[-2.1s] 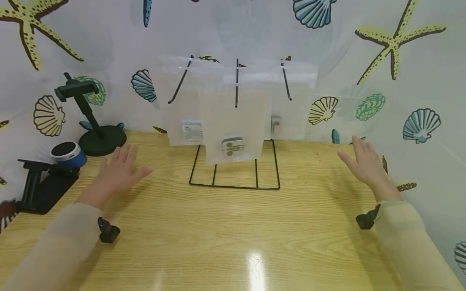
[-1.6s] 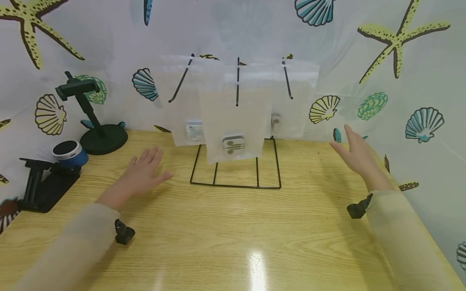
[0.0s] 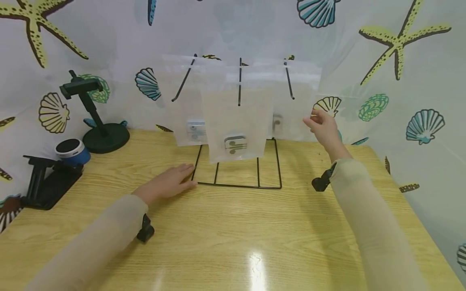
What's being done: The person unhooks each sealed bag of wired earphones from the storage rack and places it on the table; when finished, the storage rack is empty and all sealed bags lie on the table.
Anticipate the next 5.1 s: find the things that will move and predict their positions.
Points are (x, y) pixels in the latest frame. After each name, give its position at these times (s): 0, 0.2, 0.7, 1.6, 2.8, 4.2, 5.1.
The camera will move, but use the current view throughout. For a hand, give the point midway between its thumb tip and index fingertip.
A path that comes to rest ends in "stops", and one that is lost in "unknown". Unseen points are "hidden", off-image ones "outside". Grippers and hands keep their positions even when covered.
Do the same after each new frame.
frosted white bag of earphones: (288, 101) (289, 101) (288, 103) (289, 110) (289, 118) (292, 132) (297, 142)
right hand: (287, 117) (285, 117) (284, 120) (286, 125) (285, 132) (289, 146) (299, 158)

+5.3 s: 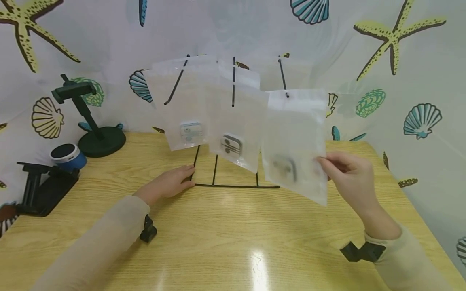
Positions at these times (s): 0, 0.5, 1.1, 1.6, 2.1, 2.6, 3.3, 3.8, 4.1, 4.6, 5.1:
frosted white bag of earphones: (295, 144) (300, 149) (319, 160) (325, 165) (325, 169) (319, 169) (308, 167) (306, 167) stops
right hand: (298, 159) (307, 163) (327, 168) (327, 166) (324, 166) (320, 162) (310, 160) (308, 164) (309, 164) (312, 158) (310, 136)

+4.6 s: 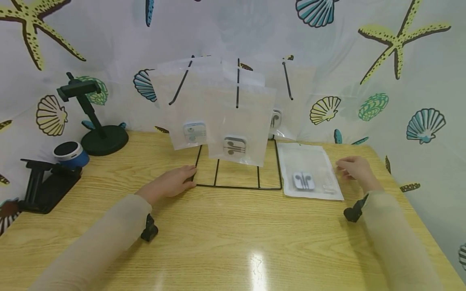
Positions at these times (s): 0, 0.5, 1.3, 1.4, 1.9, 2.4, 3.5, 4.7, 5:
clear sealed bag of earphones: (286, 103) (286, 103) (286, 103) (286, 103) (285, 102) (285, 103) (286, 111) (289, 126) (290, 129)
right hand: (315, 160) (313, 138) (291, 105) (289, 104) (284, 100) (283, 101) (286, 109) (291, 124) (292, 127)

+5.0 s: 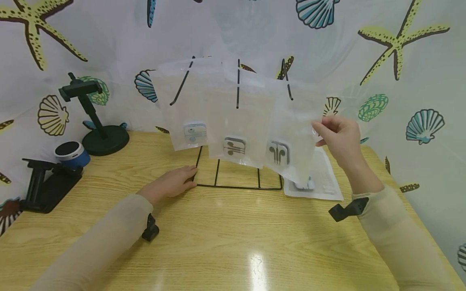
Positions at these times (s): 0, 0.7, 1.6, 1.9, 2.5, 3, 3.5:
clear sealed bag of earphones: (291, 129) (294, 139) (300, 146) (310, 147) (337, 155) (364, 157) (383, 157)
right hand: (293, 128) (297, 136) (307, 143) (317, 145) (346, 150) (368, 147) (383, 143)

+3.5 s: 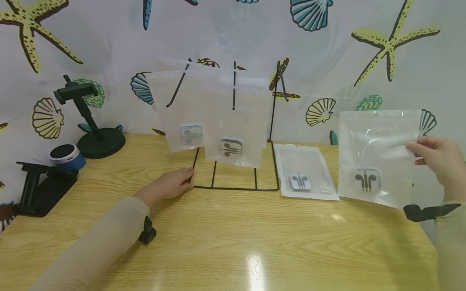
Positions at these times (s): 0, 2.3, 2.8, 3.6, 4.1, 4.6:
clear sealed bag of earphones: (377, 157) (353, 171) (355, 172) stops
right hand: (377, 143) (340, 165) unknown

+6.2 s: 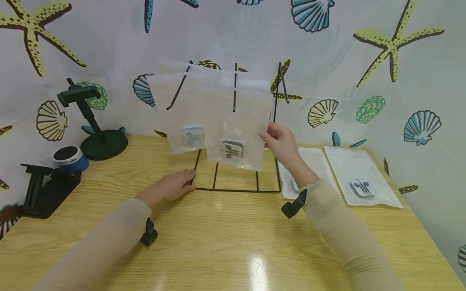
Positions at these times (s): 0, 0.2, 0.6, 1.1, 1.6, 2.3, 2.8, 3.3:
clear sealed bag of earphones: (236, 129) (236, 130) (236, 132) (236, 136) (237, 145) (238, 156) (250, 169) (280, 187)
right hand: (244, 131) (244, 132) (245, 134) (246, 137) (248, 144) (250, 155) (261, 164) (287, 177)

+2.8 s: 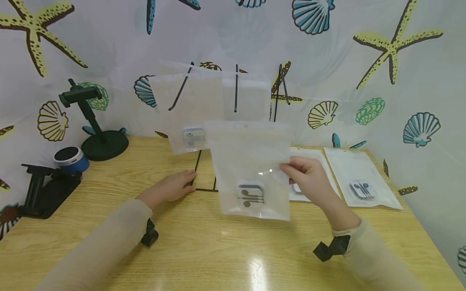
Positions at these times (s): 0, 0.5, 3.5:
clear sealed bag of earphones: (250, 170) (281, 188) hidden
right hand: (262, 165) (288, 177) unknown

